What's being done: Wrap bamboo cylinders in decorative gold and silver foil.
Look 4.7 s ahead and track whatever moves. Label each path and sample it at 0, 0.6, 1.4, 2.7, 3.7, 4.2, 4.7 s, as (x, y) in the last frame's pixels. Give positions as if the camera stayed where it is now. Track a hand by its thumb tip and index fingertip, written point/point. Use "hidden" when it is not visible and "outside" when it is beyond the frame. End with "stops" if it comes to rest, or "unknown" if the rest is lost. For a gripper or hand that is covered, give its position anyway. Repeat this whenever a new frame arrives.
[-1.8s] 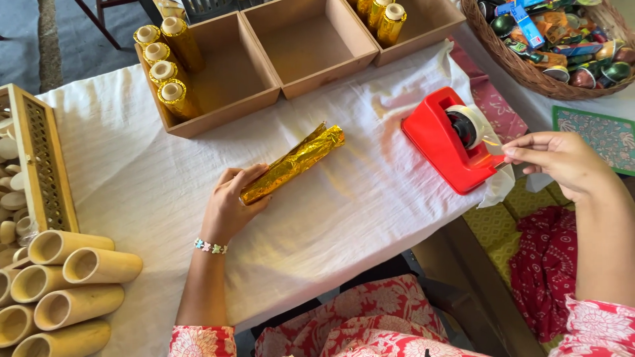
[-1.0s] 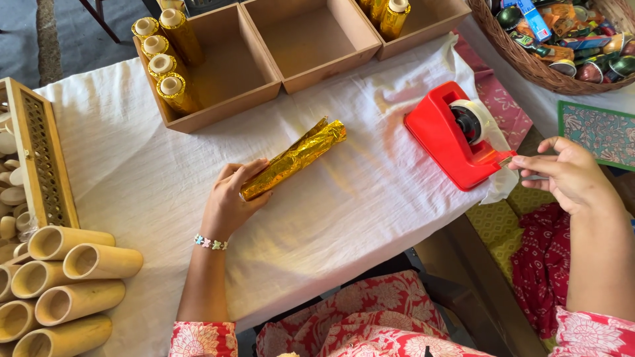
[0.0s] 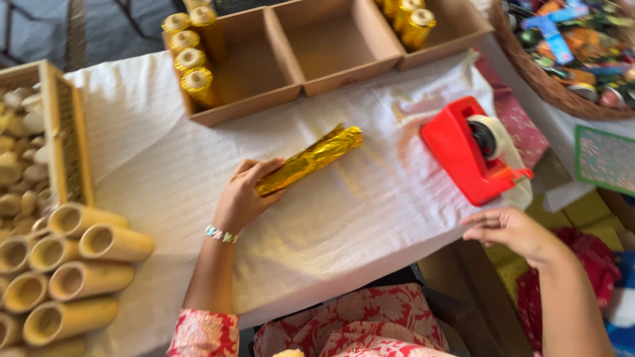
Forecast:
gold foil-wrapped bamboo cylinder: (308, 162) (310, 170) (312, 169) (311, 169) (313, 169) (315, 158) (287, 142)
piece of clear tape: (463, 229) (338, 192) (299, 174) (301, 179) hidden hidden hidden
left hand: (283, 191)/(281, 159) (286, 193)/(287, 167) (284, 191)/(289, 167) (282, 188)/(287, 167) (284, 189)/(288, 167) (296, 189)/(275, 143) (292, 189)/(253, 135)
right hand: (473, 233)/(465, 224) (340, 194)/(337, 190) (303, 176)/(307, 167) (303, 182)/(319, 182) (309, 168)/(327, 185) (329, 155)/(331, 178) (328, 154)/(332, 181)

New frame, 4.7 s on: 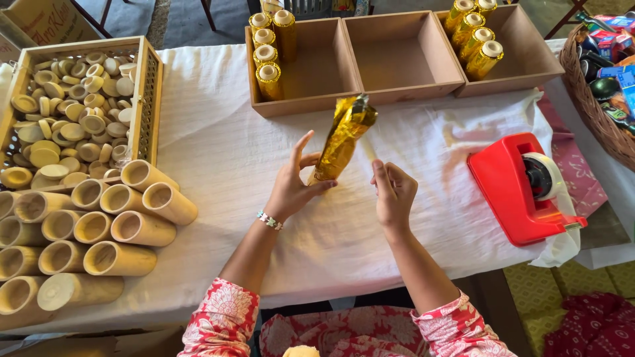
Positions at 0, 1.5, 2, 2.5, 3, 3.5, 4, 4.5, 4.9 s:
gold foil-wrapped bamboo cylinder: (339, 144) (329, 156) (321, 157) (326, 162) (316, 169) (310, 178) (319, 177) (318, 175) (321, 170)
left hand: (335, 189)/(310, 132) (317, 174)/(284, 129) (317, 175)/(284, 135) (315, 175)/(292, 141) (322, 183)/(297, 145) (317, 184)/(294, 147) (322, 183)/(300, 149) (320, 184)/(298, 141) (317, 175)/(288, 135)
right hand: (379, 161)/(376, 188) (319, 187)/(329, 148) (329, 189)/(326, 152) (333, 171)/(331, 158) (327, 175)/(332, 171) (325, 180)/(330, 171) (326, 184)/(328, 168) (326, 180)/(331, 175) (329, 177)/(331, 173)

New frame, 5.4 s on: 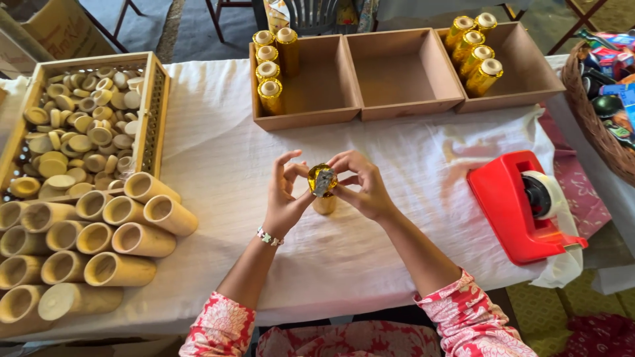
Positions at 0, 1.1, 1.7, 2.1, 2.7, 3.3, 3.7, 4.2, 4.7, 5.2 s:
gold foil-wrapped bamboo cylinder: (323, 188) (324, 192) (328, 192) (324, 192) (326, 187) (335, 178) (333, 180) (327, 188) stops
left hand: (322, 187)/(300, 151) (316, 186)/(309, 160) (323, 186)/(307, 158) (324, 181)/(314, 149) (335, 211)/(314, 149) (337, 212)/(307, 143) (334, 208)/(308, 145) (334, 217)/(303, 144) (329, 209)/(326, 163) (330, 212)/(335, 176)
right hand: (327, 187)/(331, 176) (331, 196)/(329, 186) (335, 182)/(341, 172) (330, 185)/(325, 181) (324, 199)/(327, 174) (326, 176)/(345, 163) (318, 185)/(339, 171) (329, 182)/(332, 178) (347, 177)/(334, 178) (345, 182)/(336, 182)

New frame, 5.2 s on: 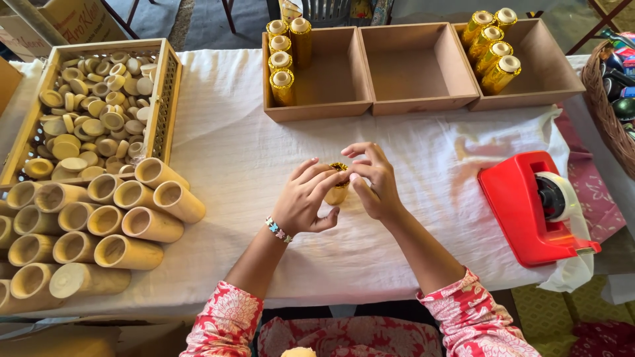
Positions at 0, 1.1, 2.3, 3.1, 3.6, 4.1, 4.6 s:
round wooden lid: hidden hidden hidden hidden (311, 138) (345, 169) (339, 172)
left hand: (338, 207)/(344, 171) (337, 195)/(337, 161) (122, 130)/(120, 115) (124, 145)/(87, 128) (294, 153)/(294, 140) (347, 190)/(347, 182) (341, 187)/(324, 156)
right hand: (354, 178)/(345, 177) (335, 182)/(342, 180) (342, 182)/(349, 184) (342, 183)/(348, 184) (357, 181)/(352, 180) (367, 160)/(360, 154) (347, 174)/(339, 162)

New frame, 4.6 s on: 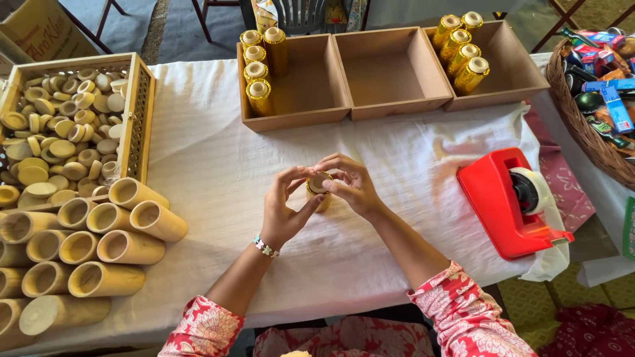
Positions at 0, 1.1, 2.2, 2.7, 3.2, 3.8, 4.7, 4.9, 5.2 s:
left hand: (321, 197)/(302, 167) (336, 208)/(298, 156) (324, 214)/(305, 146) (321, 216)/(306, 148) (323, 211)/(298, 146) (331, 229)/(313, 169) (330, 223)/(309, 169) (329, 222)/(307, 168) (336, 224)/(320, 174)
right hand: (327, 183)/(318, 172) (324, 184)/(329, 187) (321, 189)/(317, 180) (319, 188)/(315, 181) (327, 193)/(319, 159) (322, 204)/(318, 173) (329, 184)/(319, 171) stops

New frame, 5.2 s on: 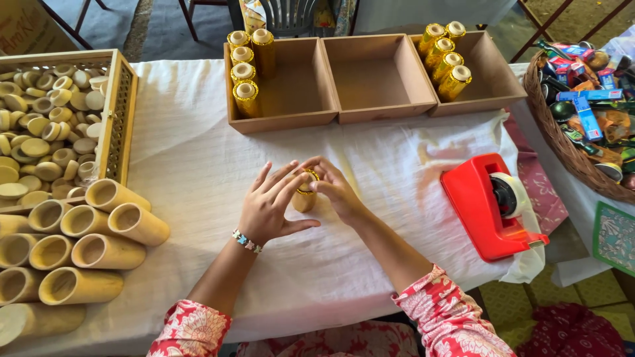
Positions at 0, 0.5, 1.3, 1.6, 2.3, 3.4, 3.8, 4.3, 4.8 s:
left hand: (321, 225)/(306, 174) (315, 217)/(296, 168) (304, 206)/(282, 145) (306, 211)/(288, 149) (308, 209)/(285, 147) (310, 209)/(297, 153) (310, 209)/(297, 152) (310, 210)/(297, 152) (278, 202)/(235, 141)
right hand: (313, 185)/(304, 170) (299, 198)/(303, 185) (293, 193)/(304, 185) (298, 190)/(305, 185) (302, 197)/(308, 159) (303, 179)/(303, 167) (302, 180)/(307, 169) (297, 178)/(310, 169) (293, 196)/(306, 154)

